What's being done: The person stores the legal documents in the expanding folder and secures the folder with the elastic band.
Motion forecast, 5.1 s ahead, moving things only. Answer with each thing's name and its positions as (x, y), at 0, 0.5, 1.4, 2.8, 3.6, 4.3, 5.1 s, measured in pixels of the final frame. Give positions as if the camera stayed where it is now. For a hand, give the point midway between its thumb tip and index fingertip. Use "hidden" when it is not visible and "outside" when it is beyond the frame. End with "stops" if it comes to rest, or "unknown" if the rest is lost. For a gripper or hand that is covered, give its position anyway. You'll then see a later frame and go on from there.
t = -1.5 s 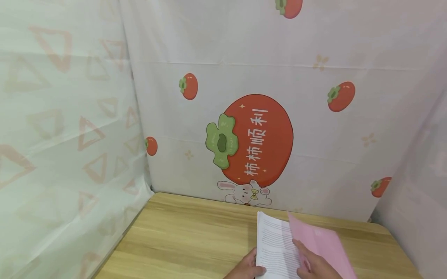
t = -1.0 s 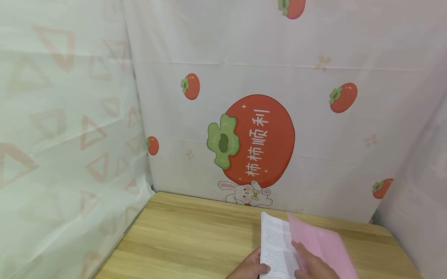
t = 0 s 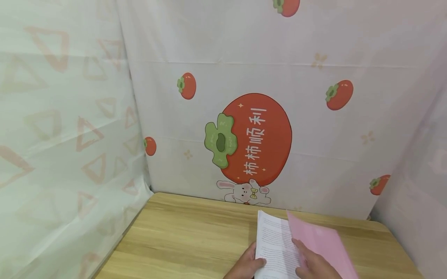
left hand: (267, 252) (274, 251) (265, 253) (280, 259) (277, 259) (280, 261) (285, 261)

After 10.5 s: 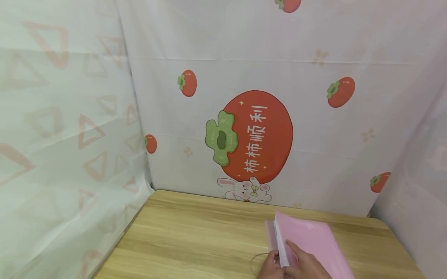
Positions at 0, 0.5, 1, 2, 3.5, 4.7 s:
thin elastic band: (254, 261) (259, 258) (265, 255) (259, 256) (261, 256) (272, 264)
left hand: (288, 265) (278, 268) (268, 271) (259, 278) (257, 276) (275, 275)
right hand: (287, 258) (287, 264) (283, 263) (296, 267) (292, 268) (289, 269)

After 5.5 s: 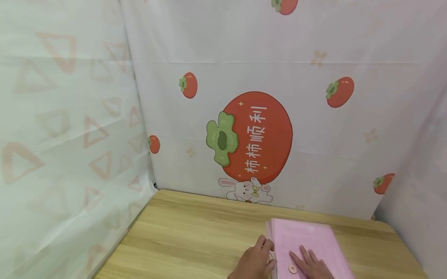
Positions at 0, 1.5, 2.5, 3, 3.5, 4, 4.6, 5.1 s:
thin elastic band: (272, 259) (287, 267) hidden hidden hidden hidden (289, 266) hidden
left hand: (275, 260) (287, 272) (295, 268) (296, 271) (296, 273) stops

